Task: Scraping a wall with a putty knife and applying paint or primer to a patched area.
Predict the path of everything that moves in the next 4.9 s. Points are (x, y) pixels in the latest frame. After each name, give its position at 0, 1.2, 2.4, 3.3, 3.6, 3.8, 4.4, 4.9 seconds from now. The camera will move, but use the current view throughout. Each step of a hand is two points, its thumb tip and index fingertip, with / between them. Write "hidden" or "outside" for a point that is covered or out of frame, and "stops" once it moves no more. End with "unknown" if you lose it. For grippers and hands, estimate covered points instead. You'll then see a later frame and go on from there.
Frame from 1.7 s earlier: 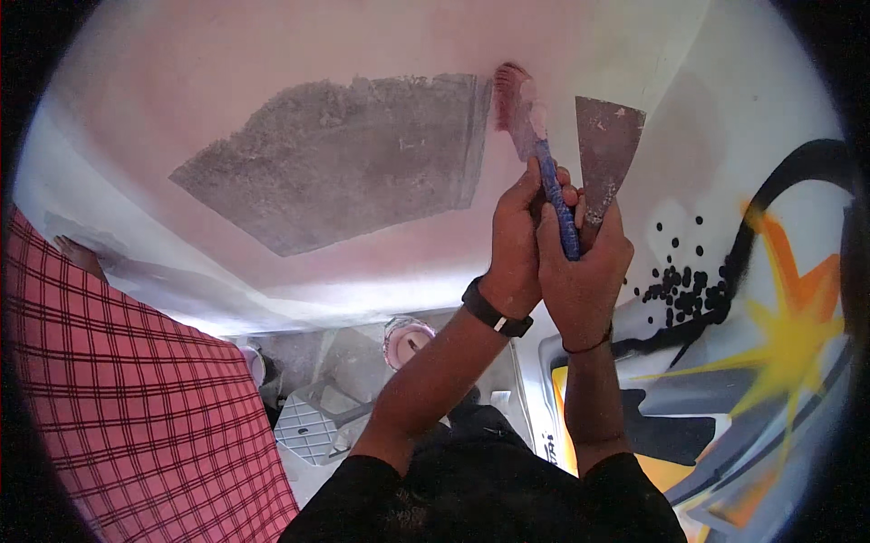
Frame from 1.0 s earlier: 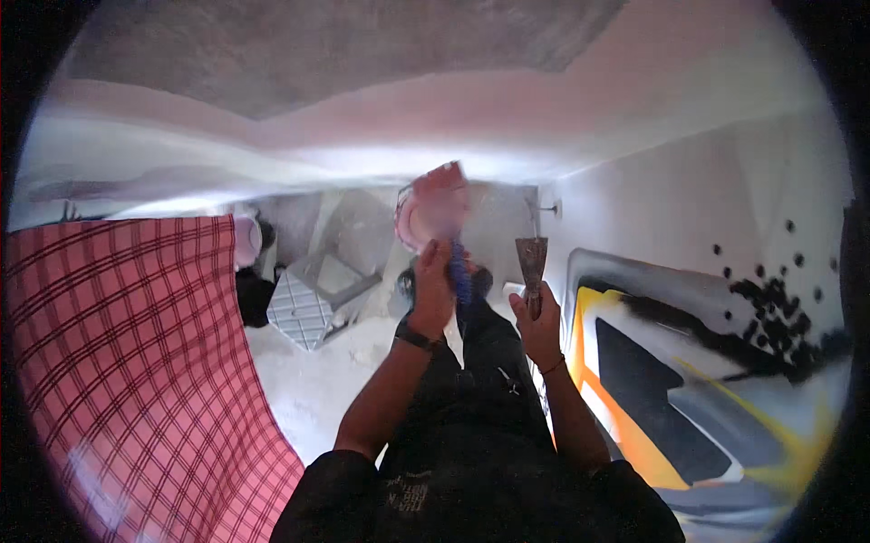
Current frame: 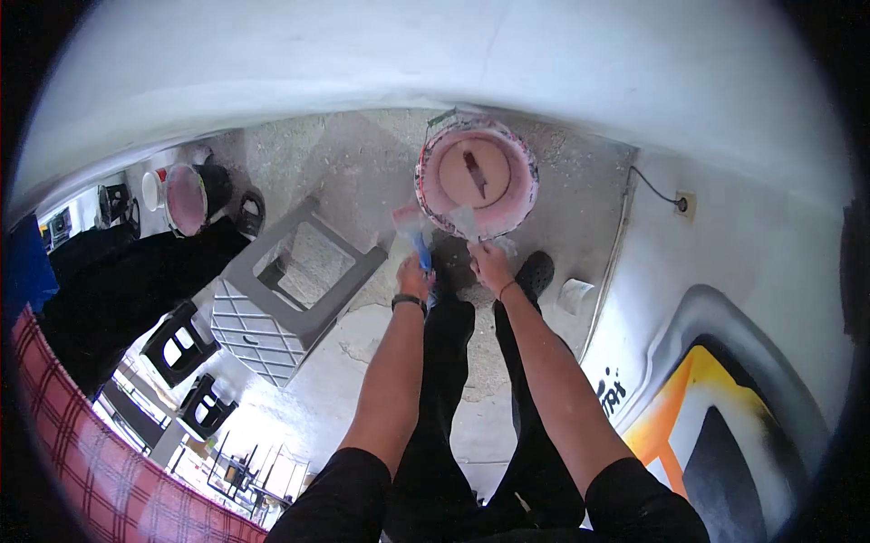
scrub brush with blue handle: (415, 233) hidden (446, 255) stops

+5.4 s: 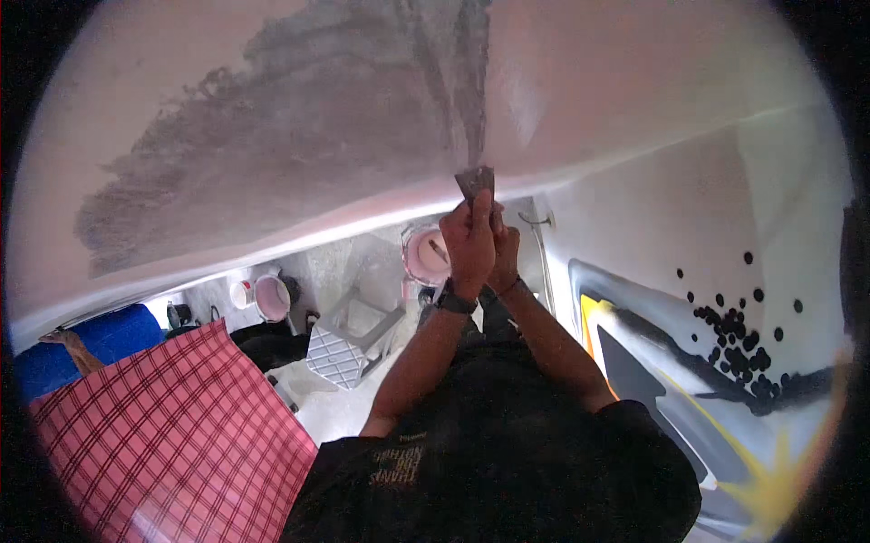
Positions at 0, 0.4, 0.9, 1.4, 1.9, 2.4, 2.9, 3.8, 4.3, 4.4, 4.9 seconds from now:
metal putty knife: (477, 186) (456, 182) (447, 180) (472, 186) (476, 185) (488, 183) (492, 183) (484, 178) (479, 169) (480, 168) (484, 175)
left hand: (484, 192)/(497, 213) (462, 184)/(477, 208) (449, 180)/(464, 205) (480, 188)/(492, 212) (484, 186)/(499, 211) (497, 188)/(511, 212) (500, 189)/(514, 212) (492, 184)/(505, 209) (485, 175)/(500, 199) (487, 175)/(503, 199) (493, 180)/(508, 206)
right hand: (461, 233)/(472, 223) (447, 227)/(458, 229) (441, 225)/(452, 225) (458, 230)/(470, 224) (464, 229)/(475, 216) (475, 229)/(483, 215) (479, 227)/(492, 204) (471, 222)/(484, 209) (465, 218)/(479, 193) (465, 218)/(478, 192) (471, 224)/(488, 190)

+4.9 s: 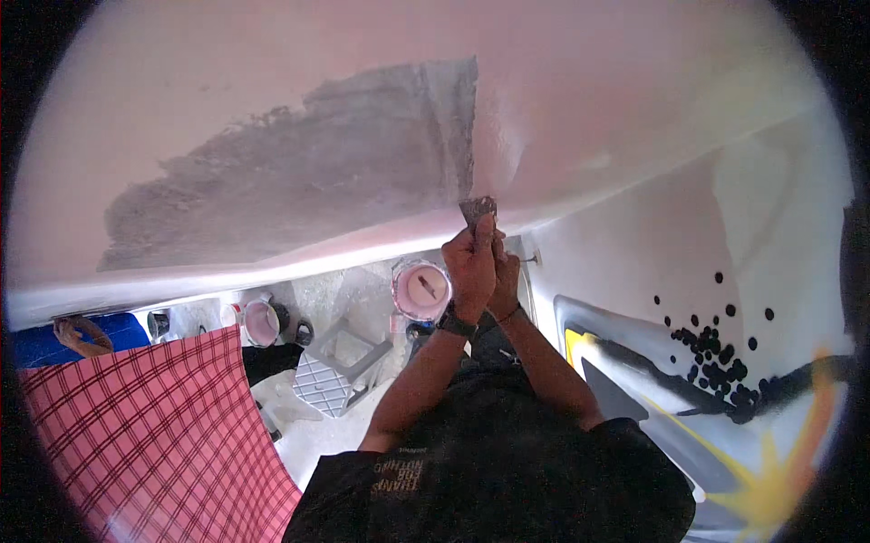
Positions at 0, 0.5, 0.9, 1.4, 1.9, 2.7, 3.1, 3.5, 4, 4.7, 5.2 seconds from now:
metal putty knife: (478, 213) (480, 214) (485, 204) (479, 200) (481, 204) (486, 206) (484, 208) (481, 205) (479, 205) (491, 193) (490, 187)
left hand: (487, 217)/(500, 241) (490, 216)/(500, 236) (492, 212)/(503, 233) (486, 203)/(499, 225) (492, 212)/(503, 230) (494, 217)/(500, 228) (492, 214)/(494, 217) (490, 211)/(491, 207) (491, 209)/(495, 212) (499, 200)/(502, 218) (505, 196)/(508, 219)
right hand: (464, 258)/(481, 227) (464, 255)/(478, 226) (468, 253)/(484, 220) (465, 250)/(481, 215) (480, 256)/(488, 222) (489, 262)/(484, 247) (489, 262)/(491, 236) (489, 258)/(488, 233) (495, 259)/(490, 234) (499, 257)/(497, 228) (506, 256)/(500, 227)

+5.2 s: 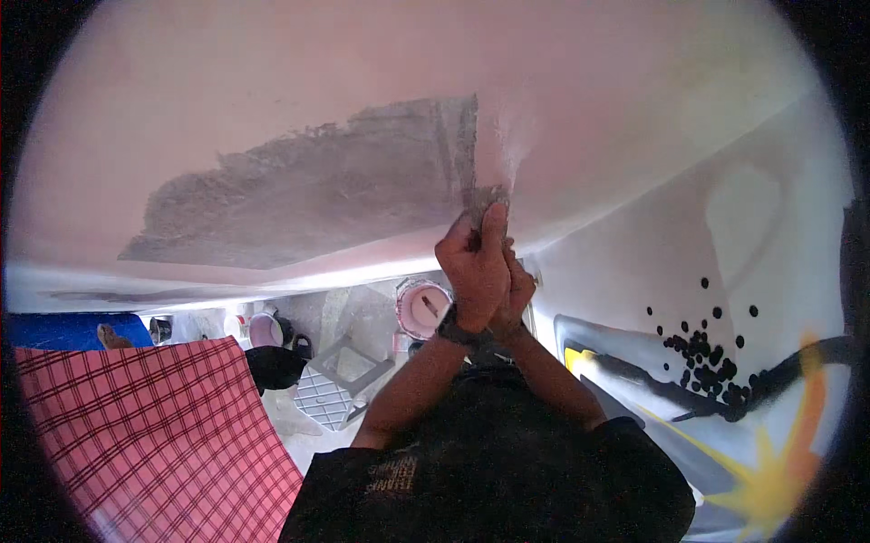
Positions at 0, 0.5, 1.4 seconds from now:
left hand: (498, 208)/(501, 231) (492, 203)/(497, 221) (490, 191)/(494, 223)

